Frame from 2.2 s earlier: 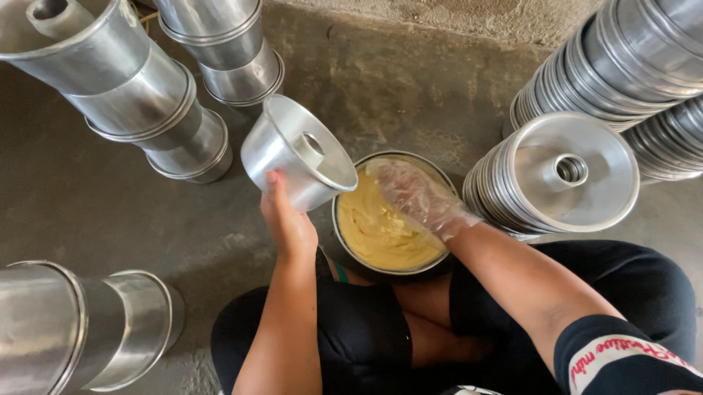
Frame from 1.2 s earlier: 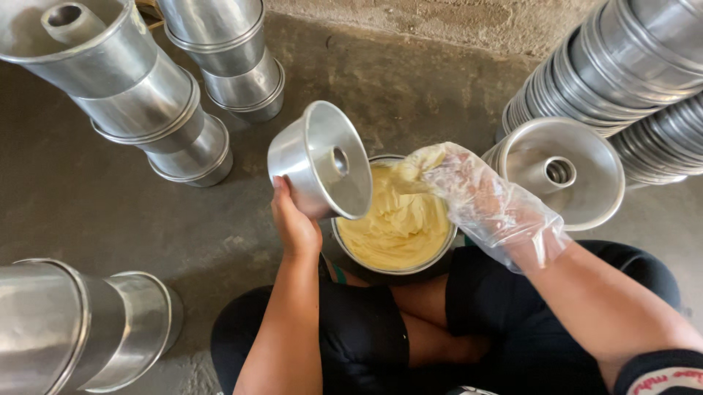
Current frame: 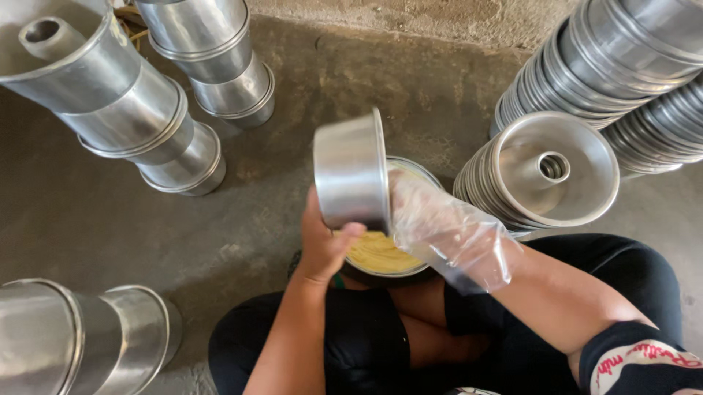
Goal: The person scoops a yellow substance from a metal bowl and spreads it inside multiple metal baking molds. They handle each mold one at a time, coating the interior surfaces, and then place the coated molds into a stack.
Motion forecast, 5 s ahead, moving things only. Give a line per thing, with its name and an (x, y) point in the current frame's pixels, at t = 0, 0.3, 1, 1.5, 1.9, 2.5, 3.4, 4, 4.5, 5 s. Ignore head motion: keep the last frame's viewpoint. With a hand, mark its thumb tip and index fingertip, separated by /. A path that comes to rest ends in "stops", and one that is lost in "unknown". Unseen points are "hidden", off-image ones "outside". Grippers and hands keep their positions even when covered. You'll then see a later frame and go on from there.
aluminum tube cake mold: (351, 173) (344, 188) (358, 215) (366, 203) (375, 196) (375, 196) (368, 202) (377, 181) (359, 199) (362, 191)
left hand: (353, 213)/(339, 188) (336, 211)/(334, 200) (328, 209)/(343, 207) (317, 205)/(341, 196) (335, 221)/(353, 205) (320, 211)/(348, 207) (307, 199)/(336, 195) (336, 194)/(351, 191) (302, 194)/(330, 186) (322, 196)/(341, 192)
right hand: (366, 220)/(348, 206) (361, 240)/(346, 229) (376, 214)/(364, 189) (384, 206)/(369, 190) (367, 227)/(358, 210) (381, 230)/(364, 204) (380, 213)/(370, 189) (370, 218)/(356, 196) (367, 244)/(350, 228) (372, 231)/(357, 218)

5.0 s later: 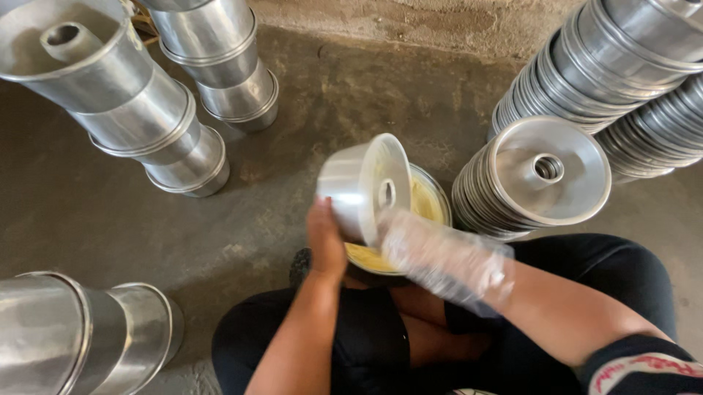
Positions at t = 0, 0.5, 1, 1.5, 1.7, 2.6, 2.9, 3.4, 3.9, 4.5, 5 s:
aluminum tube cake mold: (366, 190) (368, 185) (379, 232) (347, 189) (338, 178) (262, 153) (213, 186) (185, 221) (175, 224) (167, 229) (167, 229)
aluminum tube cake mold: (548, 170) (548, 170) (548, 170) (548, 170) (548, 170) (548, 170) (548, 170) (548, 170) (548, 170) (548, 170) (523, 164)
left hand: (326, 193)/(345, 191) (364, 211)/(356, 187) (335, 190)/(360, 201) (314, 192)/(328, 190) (312, 183)/(325, 184) (227, 185)/(241, 163) (171, 238)/(163, 233) (141, 264)/(152, 254) (157, 253)/(156, 249) (168, 226)/(160, 213) (358, 183)/(368, 174)
right hand: (375, 227)/(361, 214) (381, 218)/(368, 205) (384, 209)/(373, 195) (379, 214)/(373, 194) (366, 191)/(360, 181) (290, 159)/(284, 155) (222, 189)/(218, 185) (179, 227)/(177, 225) (178, 230)/(176, 229) (322, 169)/(312, 167) (517, 132)/(519, 116)

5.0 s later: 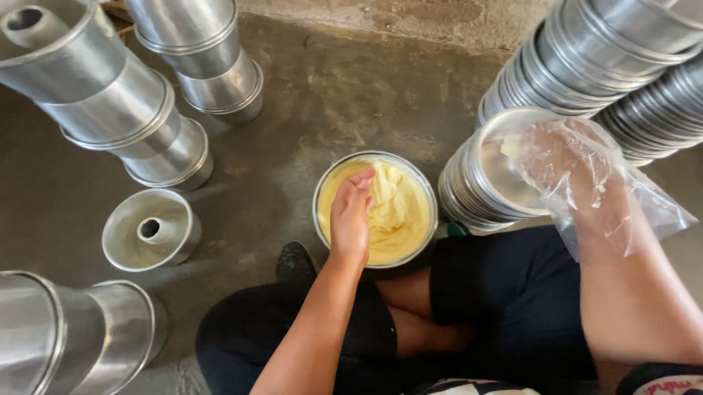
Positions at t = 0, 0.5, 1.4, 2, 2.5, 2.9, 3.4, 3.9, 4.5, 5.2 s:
aluminum tube cake mold: (529, 162) (555, 161) (555, 148) (404, 176) (417, 209) (382, 211) (386, 212) (392, 211) (349, 157) (344, 172)
left hand: (362, 182)/(371, 173) (370, 195)/(380, 189) (523, 200)/(486, 150) (347, 171)/(369, 167) (411, 248)/(397, 221) (369, 202)/(379, 200) (346, 198)/(371, 200) (353, 198)/(377, 200) (352, 200)/(348, 181) (309, 196)/(324, 183)
right hand: (523, 130)/(523, 113) (553, 136)/(554, 122) (560, 127)/(559, 116) (434, 167)/(428, 153) (388, 195)/(377, 191) (369, 214)/(361, 210) (372, 211)/(363, 208) (377, 207)/(367, 207) (410, 163)/(399, 166) (399, 200)/(392, 199)

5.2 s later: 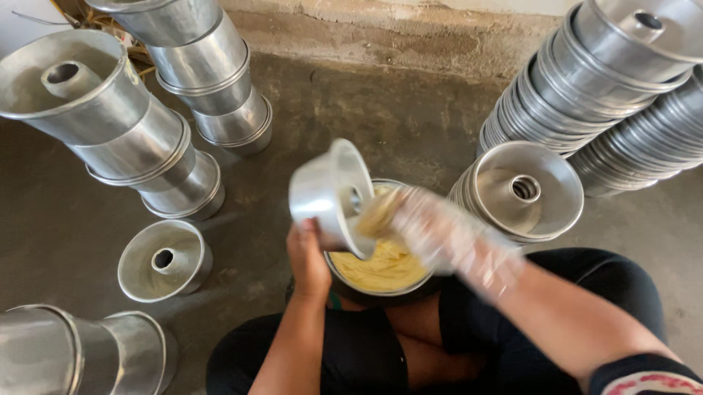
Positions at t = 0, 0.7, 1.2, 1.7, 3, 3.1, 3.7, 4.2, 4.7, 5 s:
aluminum tube cake mold: (334, 199) (346, 229) (345, 219) (359, 201) (341, 198) (356, 195) (382, 175) (361, 231) (371, 236) (356, 225)
left hand: (301, 222)/(316, 208) (312, 232)/(332, 228) (313, 233)/(332, 223) (350, 235)/(345, 209) (338, 226)/(329, 194) (358, 235)/(343, 198) (389, 229)/(383, 191) (315, 242)/(338, 228) (327, 239)/(351, 228) (303, 221)/(330, 210)
right hand: (388, 224)/(382, 224) (364, 279)/(354, 273) (366, 275)/(353, 263) (384, 248)/(371, 230) (375, 230)/(354, 209) (385, 219)/(362, 193) (415, 241)/(400, 198) (396, 280)/(376, 256) (398, 288)/(382, 286) (388, 268)/(367, 274)

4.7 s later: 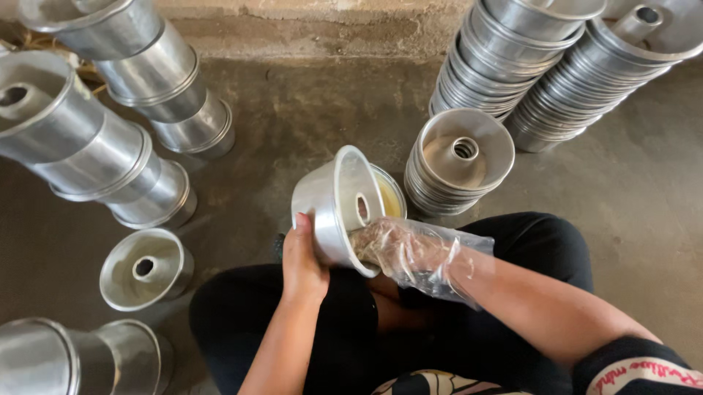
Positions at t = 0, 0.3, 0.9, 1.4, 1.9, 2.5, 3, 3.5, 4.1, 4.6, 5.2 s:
aluminum tube cake mold: (339, 211) (324, 203) (333, 187) (339, 184) (324, 189) (336, 207) (338, 207) (376, 200) (368, 200) (366, 202) (354, 207)
left hand: (298, 218)/(322, 207) (274, 204)/(300, 193) (300, 184)/(320, 182) (351, 222)/(336, 194) (309, 220)/(323, 195) (295, 207)/(322, 201) (296, 204)/(324, 200) (370, 244)/(365, 224) (357, 231)/(355, 210) (350, 229)/(357, 213) (336, 220)/(348, 208)
right hand: (367, 251)/(353, 252) (356, 235)/(339, 243) (351, 202)/(337, 203) (358, 191)/(342, 191) (345, 219)/(333, 216) (347, 199)/(332, 196) (346, 227)/(334, 220) (362, 181)/(347, 180) (364, 181)/(348, 181) (366, 182)/(347, 179) (356, 197)/(341, 192)

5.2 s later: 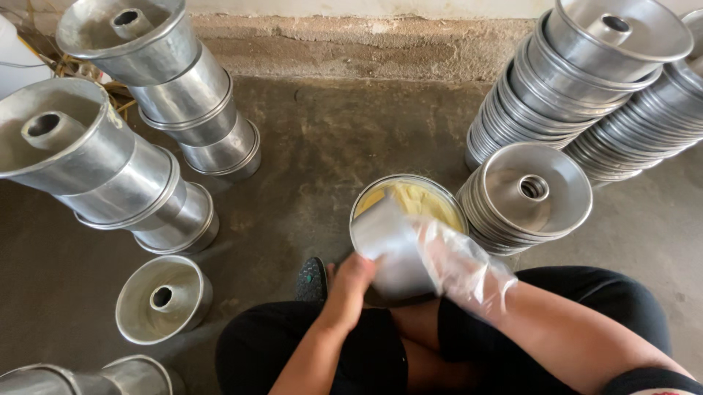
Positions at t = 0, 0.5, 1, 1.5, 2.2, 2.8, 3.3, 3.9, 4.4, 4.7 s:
aluminum tube cake mold: (394, 248) (395, 241) (404, 241) (407, 242) (376, 246) (383, 248) (407, 239) (397, 270) (412, 250) (389, 262)
left hand: (376, 263)/(385, 246) (376, 256)/(388, 242) (380, 264)/(389, 244) (394, 280)/(391, 250) (369, 262)/(381, 252) (361, 251)/(379, 247) (384, 230)/(402, 229) (342, 261)/(377, 252) (377, 243)/(396, 243) (337, 249)/(367, 245)
right hand: (399, 239)/(381, 230) (395, 242)/(380, 232) (408, 229)/(388, 225) (407, 231)/(390, 229) (381, 264)/(371, 249) (387, 254)/(381, 243) (400, 250)/(393, 238) (396, 258)/(384, 245) (417, 246)/(403, 243) (388, 258)/(383, 256)

